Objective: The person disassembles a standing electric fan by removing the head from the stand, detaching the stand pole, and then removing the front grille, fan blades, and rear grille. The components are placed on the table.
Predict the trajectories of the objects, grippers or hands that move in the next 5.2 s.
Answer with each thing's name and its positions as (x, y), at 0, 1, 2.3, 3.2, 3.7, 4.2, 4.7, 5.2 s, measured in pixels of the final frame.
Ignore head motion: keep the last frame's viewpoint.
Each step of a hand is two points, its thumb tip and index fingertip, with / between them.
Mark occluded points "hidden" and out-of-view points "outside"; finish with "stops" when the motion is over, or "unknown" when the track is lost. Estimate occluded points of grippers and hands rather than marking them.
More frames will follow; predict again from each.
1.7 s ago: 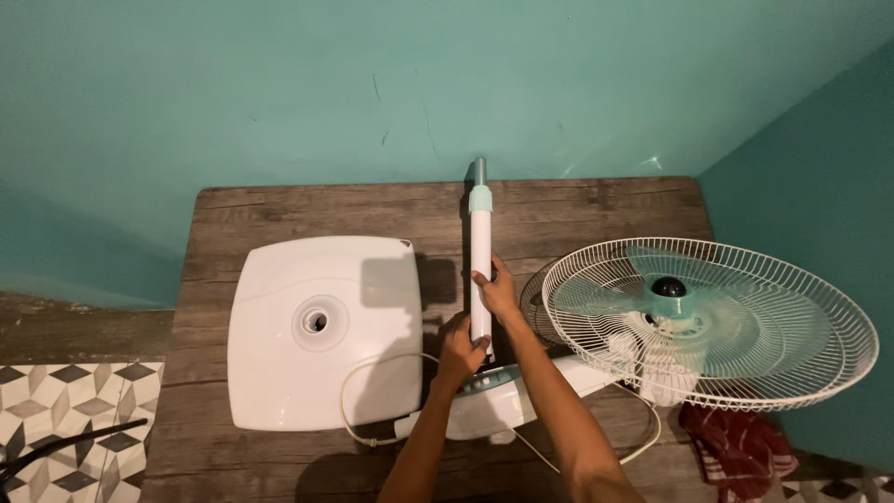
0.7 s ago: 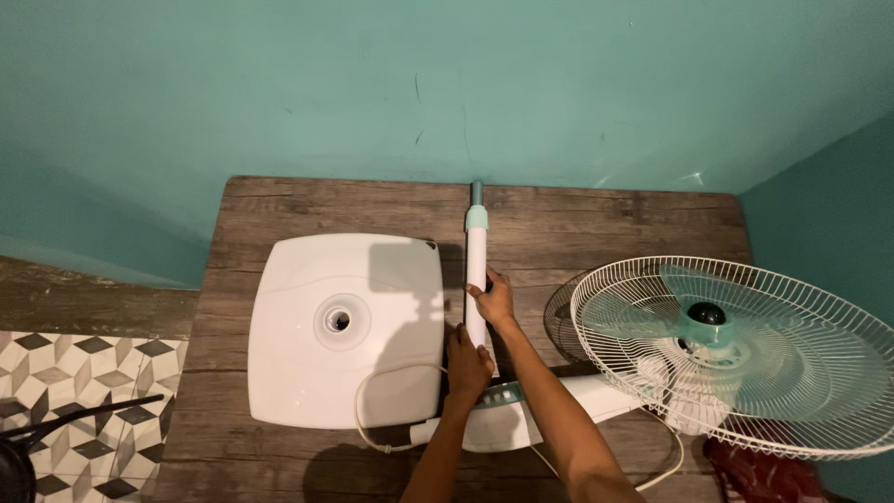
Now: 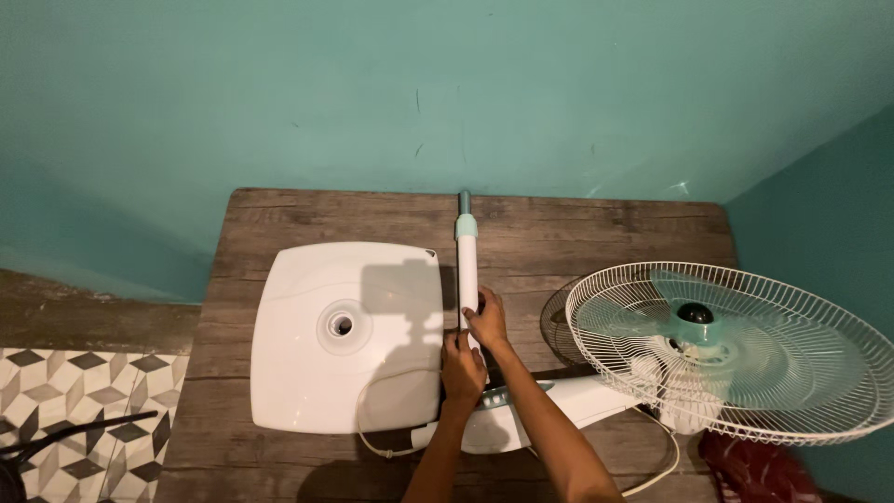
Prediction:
white square fan base: (346, 337) (346, 337) (346, 337) (345, 335) (336, 324) (327, 306) (319, 287) (313, 277)
left hand: (475, 350)/(467, 331) (467, 378)/(466, 369) (382, 401)/(381, 392) (340, 396)/(303, 365) (333, 381)/(296, 351) (327, 358)/(291, 331) (324, 338)/(288, 311) (319, 324)/(284, 297)
right hand: (463, 308)/(479, 284) (481, 363)/(486, 344) (432, 381)/(436, 363) (377, 369)/(404, 331) (368, 354)/(398, 320) (365, 332)/(392, 298) (360, 313)/(386, 280) (358, 301)/(386, 270)

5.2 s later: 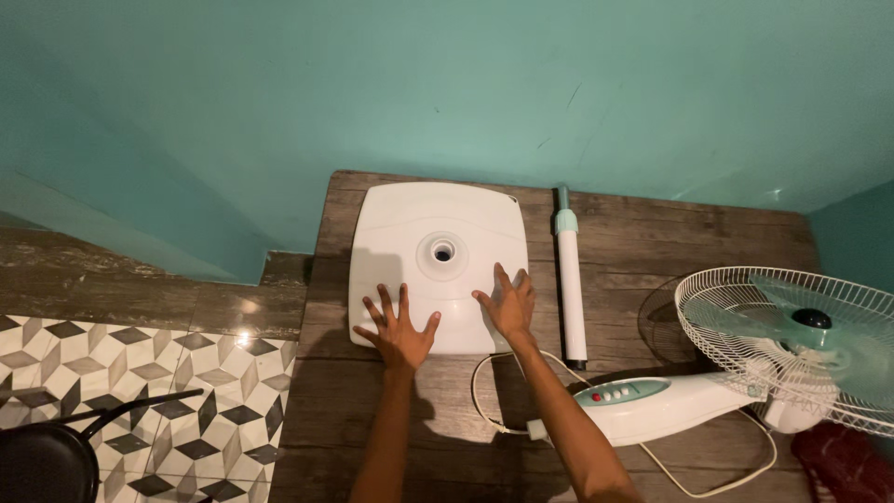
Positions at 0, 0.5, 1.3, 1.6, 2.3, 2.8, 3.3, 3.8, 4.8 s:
white square fan base: (440, 267) (440, 270) (458, 293) stops
fan head with white wire grille and control column: (792, 363) (792, 363) (792, 363) (792, 363) (792, 363) (792, 363) (792, 363) (783, 365) (806, 377)
black round blade cap: (812, 319) (812, 319) (812, 319) (812, 319) (812, 319) (812, 319) (812, 319) (812, 319) (823, 334)
left hand: (438, 316)/(402, 286) (437, 318)/(403, 292) (489, 398)/(483, 364) (518, 409)/(513, 379) (635, 429)/(633, 413) (727, 438)/(721, 422) (714, 391)/(694, 384) (746, 386)/(703, 379) (779, 417)/(773, 403)
right hand: (474, 295)/(500, 265) (473, 307)/(498, 281) (496, 372)/(512, 344) (535, 390)/(551, 364) (654, 420)/(670, 397) (715, 432)/(733, 414) (781, 455)/(798, 438) (845, 475)/(854, 456) outside

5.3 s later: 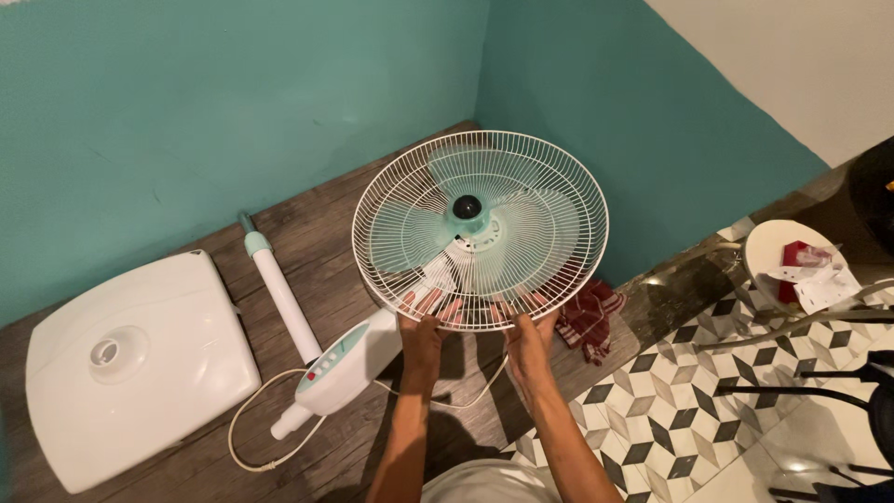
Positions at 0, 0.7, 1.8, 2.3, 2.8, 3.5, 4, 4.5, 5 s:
fan head with white wire grille and control column: (467, 247) (465, 258) (472, 269) (469, 276) (463, 282) (462, 287) stops
black round blade cap: (467, 207) (464, 220) (475, 237) (471, 243) (466, 246) (469, 259) stops
translucent teal fan blades: (471, 221) (467, 230) (477, 244) (473, 250) (467, 253) (467, 263) stops
left hand: (434, 320)/(416, 289) (439, 332)/(417, 309) (452, 343)/(436, 328) (444, 358)/(423, 333) (410, 355)/(373, 341) (451, 313)/(444, 272) (441, 301)/(447, 273) stops
right hand: (516, 316)/(546, 287) (529, 333)/(556, 310) (547, 312)/(570, 292) (474, 268)/(481, 247) (458, 260)/(466, 234) (457, 266)/(474, 240) (458, 271)/(470, 244) (468, 281)/(461, 248) (464, 278)/(466, 247)

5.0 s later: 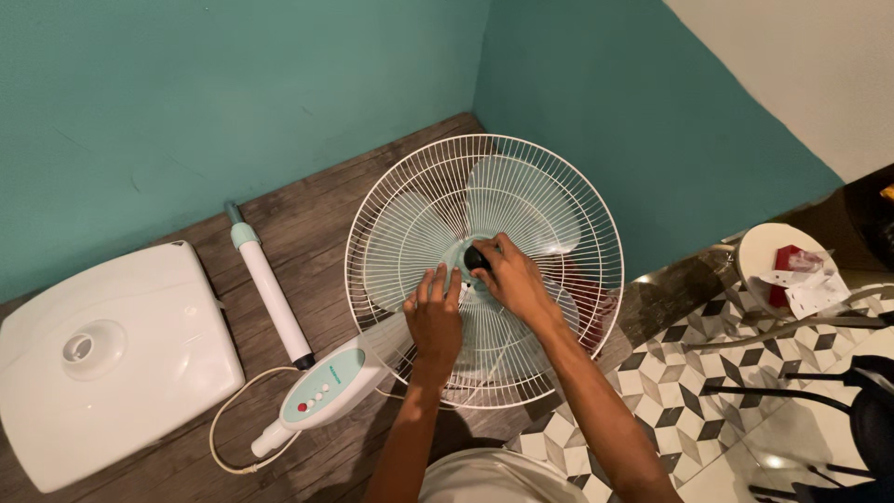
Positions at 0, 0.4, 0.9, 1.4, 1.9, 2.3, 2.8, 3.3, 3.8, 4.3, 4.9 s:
right hand: (473, 275)/(476, 243) (468, 267)/(478, 240) (473, 276)/(477, 250) (472, 274)/(462, 253) (467, 277)/(457, 250) (477, 279)/(454, 255) (475, 282)/(461, 253) (463, 282)/(475, 251) (460, 280)/(481, 251) (459, 288)/(471, 253) (457, 286)/(466, 253)

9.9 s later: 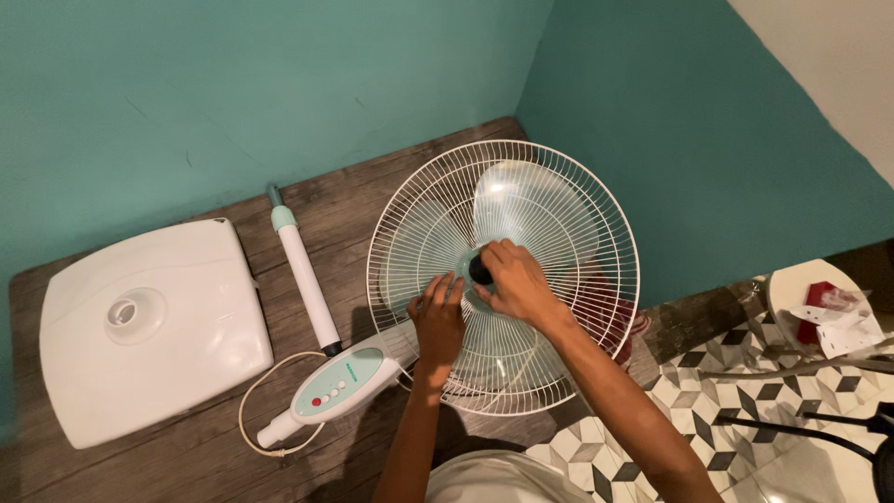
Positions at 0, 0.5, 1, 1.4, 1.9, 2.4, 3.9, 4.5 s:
fan head with white wire grille and control column: (485, 291) (486, 291) (486, 290) (486, 293) (489, 293) (488, 292) (457, 258) (441, 256)
black round blade cap: (482, 268) (483, 267) (483, 268) (484, 270) (487, 271) (486, 269) (451, 264) (434, 244)
translucent teal fan blades: (485, 271) (484, 270) (486, 271) (486, 273) (489, 275) (488, 274) (451, 234) (437, 233)
left hand: (455, 304)/(460, 281) (456, 301)/(462, 279) (457, 302)/(461, 279) (464, 299)/(462, 281) (466, 297)/(462, 279) (465, 297)/(462, 277) (446, 273)/(432, 244) (426, 272)/(420, 255)
right hand: (479, 290)/(484, 260) (475, 285)/(492, 247) (483, 287)/(484, 255) (484, 293)/(494, 252) (490, 294)/(489, 254) (474, 285)/(500, 255) (440, 277)/(459, 249) (419, 258)/(438, 227)

